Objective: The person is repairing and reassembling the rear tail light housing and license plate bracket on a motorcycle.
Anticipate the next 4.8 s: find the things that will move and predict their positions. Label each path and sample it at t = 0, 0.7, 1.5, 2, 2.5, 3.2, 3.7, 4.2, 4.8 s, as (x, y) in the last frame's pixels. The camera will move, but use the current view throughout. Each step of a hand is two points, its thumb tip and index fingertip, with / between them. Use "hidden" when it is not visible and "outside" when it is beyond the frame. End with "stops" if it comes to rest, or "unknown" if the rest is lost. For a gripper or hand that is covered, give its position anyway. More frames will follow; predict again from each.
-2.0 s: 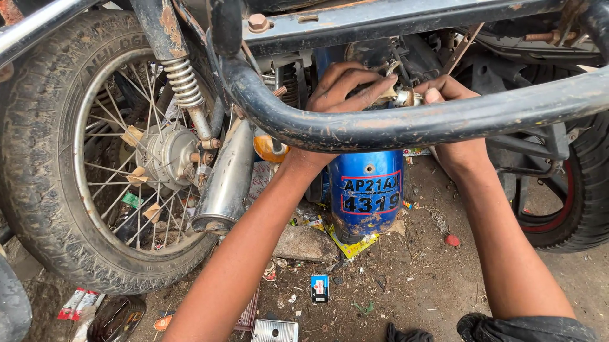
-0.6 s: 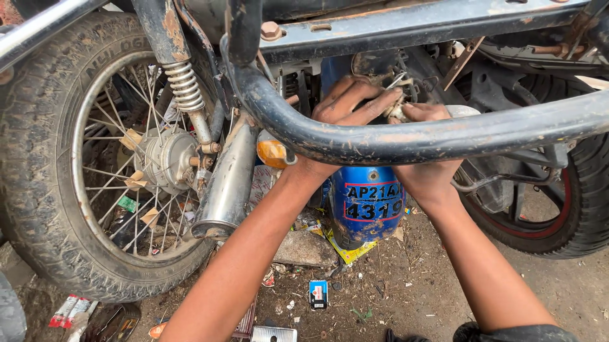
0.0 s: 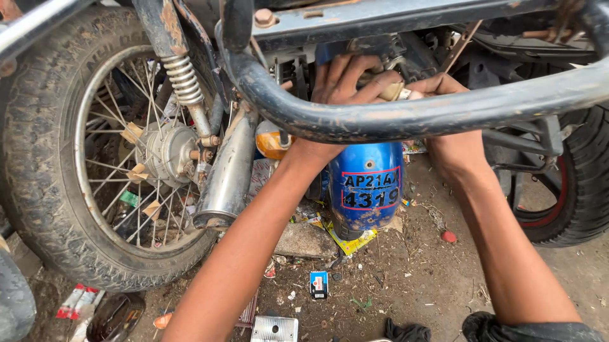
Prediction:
small light bulb: (411, 95) (411, 99) (406, 99) (406, 100) (504, 192) hidden hidden hidden hidden
metal bracket with two orange indicators: hidden hidden hidden hidden (386, 134) (385, 133) (380, 130) (367, 125) (363, 124)
left hand: (390, 111)/(396, 76) (390, 114)/(392, 77) (396, 121)/(392, 82) (394, 119)/(394, 81) (367, 125)/(369, 122) (378, 112)/(384, 93) (370, 110)/(381, 77) (348, 148)/(353, 112) (346, 142)/(352, 115)
right hand: (417, 97)/(414, 98) (426, 121)/(424, 103) (412, 116)/(409, 105) (424, 117)/(422, 106) (509, 175)/(504, 199) outside/(417, 341) (452, 190)/(453, 169) (439, 89)/(444, 65) (472, 79)/(479, 90)

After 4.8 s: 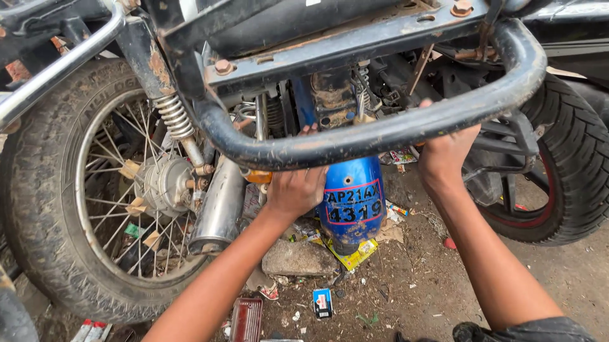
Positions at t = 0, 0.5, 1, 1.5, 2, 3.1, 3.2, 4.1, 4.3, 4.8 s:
metal bracket with two orange indicators: (338, 149) (335, 149) (339, 149) (340, 163) (340, 165) (342, 160) (341, 160) (341, 153) (342, 151) (348, 151)
left hand: (325, 166)/(327, 141) (322, 170)/(323, 143) (325, 173)/(321, 141) (308, 156)/(312, 133) (314, 158)/(316, 132) (316, 159)/(314, 134) (314, 159)/(314, 134) (326, 165)/(315, 131) (325, 165)/(316, 130) (325, 158)/(324, 143)
right hand: (431, 102)/(439, 112) (415, 112)/(411, 112) (381, 121)/(388, 101) (390, 151)/(401, 121) (405, 141)/(409, 141) (419, 130)/(415, 113) (408, 134)/(407, 117) (389, 106)/(386, 108) (382, 112)/(380, 115) (377, 129)/(386, 119)

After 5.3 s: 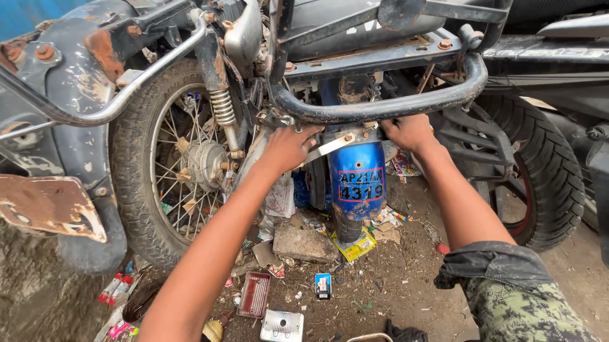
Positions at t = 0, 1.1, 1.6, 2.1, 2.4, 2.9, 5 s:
right hand: (383, 121)/(387, 116) (385, 140)/(383, 132) unknown

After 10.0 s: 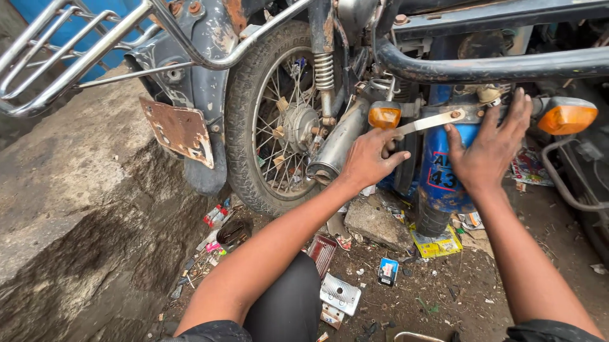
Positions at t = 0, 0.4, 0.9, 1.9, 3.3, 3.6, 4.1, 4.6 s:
T-handle socket wrench: hidden hidden hidden (370, 244) (591, 170) (498, 137) (461, 128) (422, 135)
left hand: (407, 157)/(395, 141) (268, 180)/(267, 168) outside (326, 143)/(336, 147) (386, 158)/(390, 157) (385, 145)/(390, 137) (385, 139)/(388, 143) (379, 140)/(386, 141)
right hand: (447, 127)/(495, 108) (448, 139)/(497, 109) (450, 141)/(492, 112) (427, 267)/(427, 198) outside (508, 139)/(522, 126) (465, 132)/(474, 121) (428, 133)/(422, 136)

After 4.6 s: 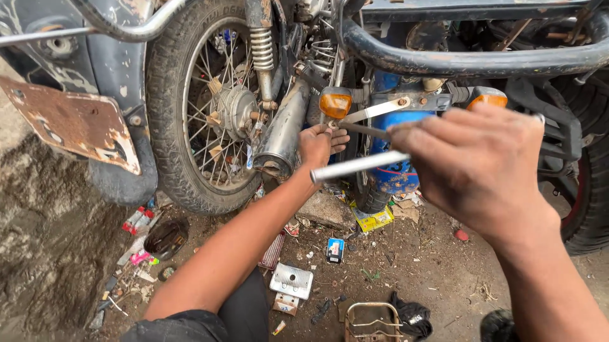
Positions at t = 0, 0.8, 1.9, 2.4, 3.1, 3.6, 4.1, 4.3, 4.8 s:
T-handle socket wrench: (400, 139) (501, 112) (502, 113) (493, 88) (526, 101) (520, 104) (524, 123) (528, 113) (522, 132)
left hand: (330, 128)/(337, 129) (376, 150)/(379, 140) (405, 123)/(405, 110) (402, 126)/(405, 118) (516, 114)/(512, 92) (555, 111)/(557, 86) (545, 132)/(559, 124) (542, 123)/(561, 79) (534, 152)/(548, 106)
right hand: (407, 137)/(400, 141) (542, 150)/(513, 132) (540, 123)/(510, 126) (508, 93)/(521, 70) (592, 49)/(577, 63) (481, 208)/(477, 184) (590, 124)/(592, 102) (585, 118)/(594, 63) outside

